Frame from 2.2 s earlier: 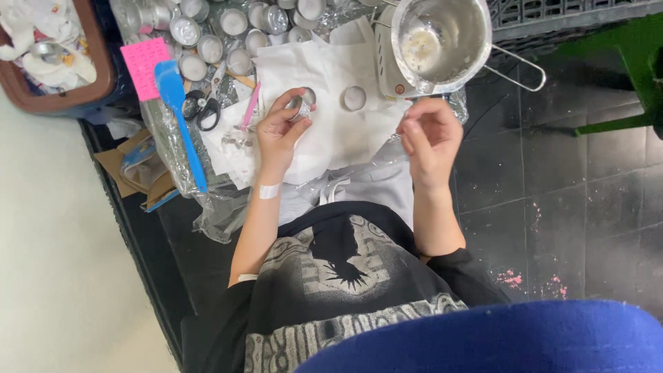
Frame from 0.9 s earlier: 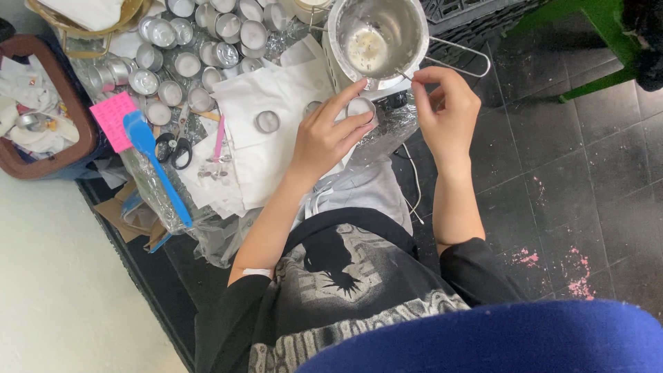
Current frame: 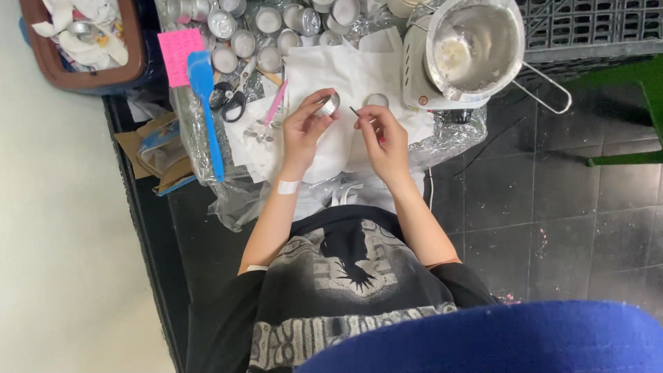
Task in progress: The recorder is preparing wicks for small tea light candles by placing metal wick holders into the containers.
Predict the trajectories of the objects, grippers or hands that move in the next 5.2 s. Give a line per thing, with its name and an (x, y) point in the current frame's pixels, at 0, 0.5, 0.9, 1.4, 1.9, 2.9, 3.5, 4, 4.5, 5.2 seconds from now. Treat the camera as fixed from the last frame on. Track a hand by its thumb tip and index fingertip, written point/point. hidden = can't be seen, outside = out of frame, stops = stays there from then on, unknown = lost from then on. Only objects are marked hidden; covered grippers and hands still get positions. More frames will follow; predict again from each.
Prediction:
small thin metal tool: (356, 113) (342, 110) (341, 108) (336, 115) (337, 111) (335, 113) (332, 101) (329, 104) (327, 108) (330, 111)
left hand: (331, 119)/(330, 102) (332, 121)/(330, 108) (335, 125)/(334, 109) (337, 123)/(333, 107) (336, 122)/(334, 111) (311, 112)/(318, 105) (317, 113)/(321, 113) (313, 109)/(322, 100) (317, 111)/(324, 109) (313, 111)/(324, 101)
right hand: (361, 121)/(360, 114) (345, 114)/(343, 107) (348, 113)/(346, 106) (342, 121)/(340, 114) (343, 117)/(342, 109) (339, 119)/(340, 113) (337, 106)/(339, 103) (336, 109)/(334, 103) (336, 110)/(332, 106) (336, 114)/(334, 110)

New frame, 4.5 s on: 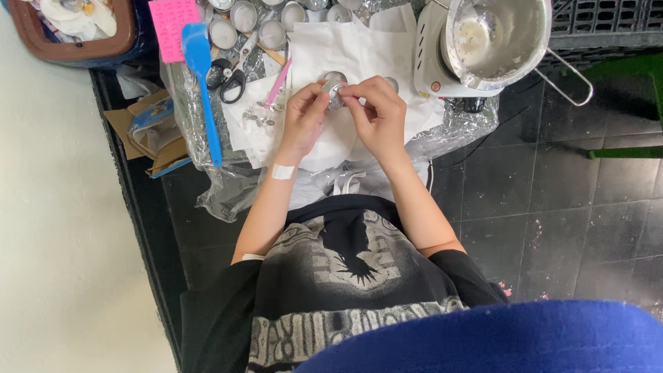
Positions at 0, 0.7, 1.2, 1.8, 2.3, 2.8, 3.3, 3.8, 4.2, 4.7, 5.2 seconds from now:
aluminium tea light cup: (334, 91) (332, 101) (331, 98) (330, 105) (330, 104) (329, 100) (328, 99) (331, 92) (329, 87) (333, 88) (463, 65)
small thin metal tool: (339, 92) (341, 96) (332, 103) (338, 99) (336, 107) (507, 68) (509, 47) (500, 58) (493, 67) (483, 79) (470, 85)
left hand: (326, 95)/(333, 93) (321, 94)/(333, 84) (318, 91)/(327, 82) (322, 91)/(329, 98) (317, 92)/(331, 90) (315, 90)/(330, 92) (316, 90)/(331, 90) (311, 83)/(332, 84) (309, 79)/(327, 78) (319, 85)/(339, 82) (453, 64)/(454, 67)
right hand: (348, 96)/(344, 91) (347, 100)/(345, 96) (338, 106)/(335, 100) (344, 102)/(342, 98) (342, 110)/(340, 106) (510, 69)/(519, 68) (515, 56)/(524, 54) (546, 61)/(529, 46) (562, 61)/(555, 56) (500, 75)/(499, 76) (479, 93)/(484, 94)

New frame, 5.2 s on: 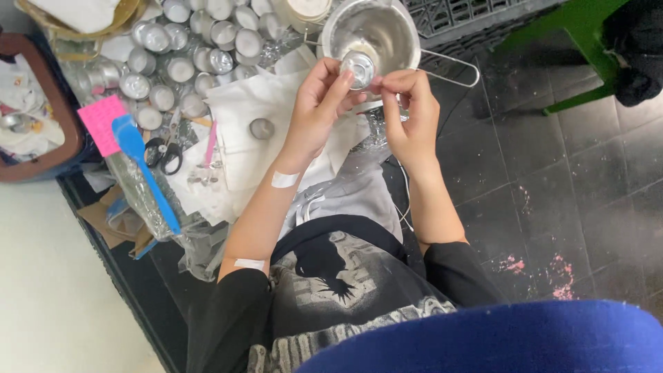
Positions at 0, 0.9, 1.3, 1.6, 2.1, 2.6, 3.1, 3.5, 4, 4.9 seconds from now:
aluminium tea light cup: (357, 70) (355, 65) (359, 65) (350, 56) (370, 67) (403, 53) (390, 69) (371, 69) (310, 99) (273, 136)
small thin metal tool: (374, 84) (372, 74) hidden hidden hidden hidden hidden (402, 63) (350, 106) (285, 138)
left hand: (347, 73)/(352, 74) (355, 77)/(348, 79) (357, 77)/(349, 79) (350, 64)/(340, 39) (354, 61)/(365, 41) (373, 39)/(369, 48) (394, 93)/(395, 37) (378, 93)/(369, 48) (298, 106)/(321, 77) (286, 142)/(272, 119)
right hand: (386, 87)/(389, 87) (384, 76)/(384, 78) (392, 68)/(399, 65) (399, 57)/(392, 25) (382, 75)/(379, 46) (421, 55)/(412, 48) (412, 64)/(398, 56) (406, 62)/(404, 54) (360, 109)/(360, 106) (293, 140)/(291, 138)

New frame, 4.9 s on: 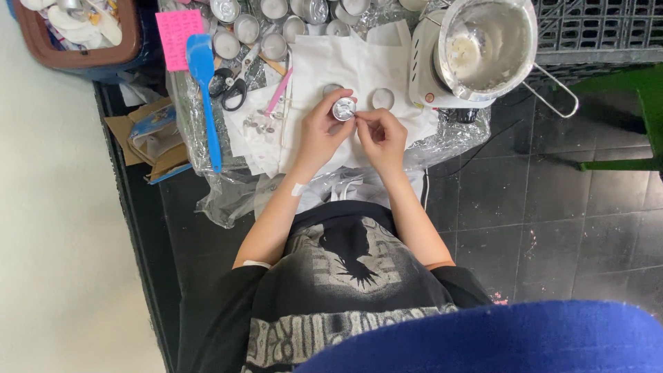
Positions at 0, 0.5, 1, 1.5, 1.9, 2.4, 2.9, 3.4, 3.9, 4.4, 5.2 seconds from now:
aluminium tea light cup: (343, 108) (343, 108) (338, 108) (344, 110) (339, 113) (336, 117) (340, 122) (338, 95) stops
small thin metal tool: (353, 114) (355, 113) (381, 115) (515, 48) (519, 33) (421, 81) (347, 117) (354, 86) (354, 94) (341, 109) (355, 94)
left hand: (353, 119)/(349, 91) (355, 118)/(351, 92) (351, 120)/(345, 92) (335, 109)/(352, 98) (325, 102)/(348, 97) (334, 117)/(344, 109) (343, 118)/(350, 109) (339, 87)/(351, 87) (342, 88)/(351, 92) (338, 83)/(347, 87) (346, 89)/(351, 89)
right hand: (359, 119)/(360, 116) (366, 118)/(364, 113) (386, 119)/(388, 117) (511, 48)/(523, 71) (513, 53)/(517, 40) (473, 99)/(474, 87) (358, 120)/(354, 115) (353, 93)/(349, 87) (355, 98)/(353, 94) (348, 112)/(344, 110) (365, 99)/(362, 93)

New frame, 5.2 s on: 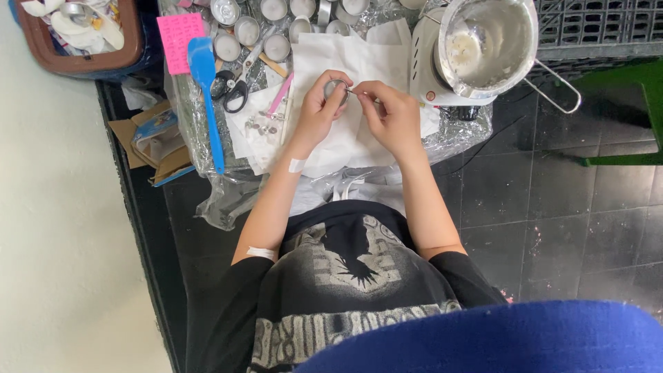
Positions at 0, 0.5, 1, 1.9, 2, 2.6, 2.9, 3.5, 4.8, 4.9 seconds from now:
small thin metal tool: (351, 91) (348, 99) (347, 104) (481, 46) (508, 51) (350, 94) (344, 90) (343, 98) (339, 95) (335, 103)
right hand: (362, 96)/(358, 90) (360, 102)/(356, 97) (355, 109)/(351, 103) (492, 64)/(507, 60) (502, 62)/(509, 53) (356, 99)/(354, 94) (351, 92)/(350, 88) (349, 105)/(348, 100) (345, 98)/(346, 95) (342, 105)/(341, 101)

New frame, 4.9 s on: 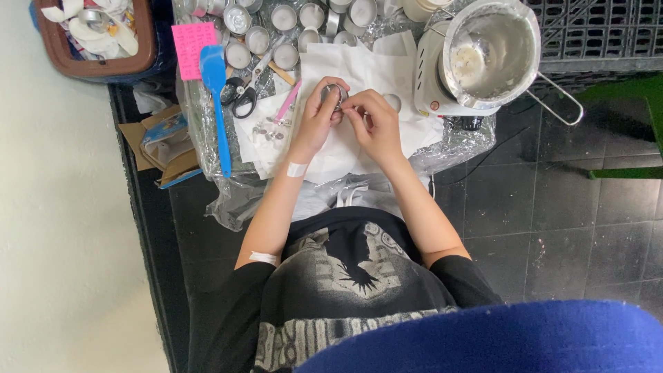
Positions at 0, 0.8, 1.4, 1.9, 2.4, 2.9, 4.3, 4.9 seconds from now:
aluminium tea light cup: (334, 97) (334, 102) (338, 108) (434, 74) (500, 51) (497, 50) (497, 46) (493, 57)
small thin metal tool: (342, 108) (353, 114) (355, 101) (451, 78) (507, 71) (506, 66) (509, 59) (501, 66)
left hand: (337, 90)/(345, 91) (340, 96)/(341, 90) (343, 102)/(349, 97) (447, 67)/(453, 65) (517, 43)/(508, 38) (507, 46)/(503, 35) (513, 40)/(500, 46) (506, 51)/(496, 56)
right hand: (348, 110)/(347, 105) (361, 118)/(360, 116) (366, 106)/(367, 102) (457, 85)/(460, 80) (515, 73)/(520, 69) (511, 77)/(516, 71) (526, 65)/(521, 55) (510, 74)/(508, 65)

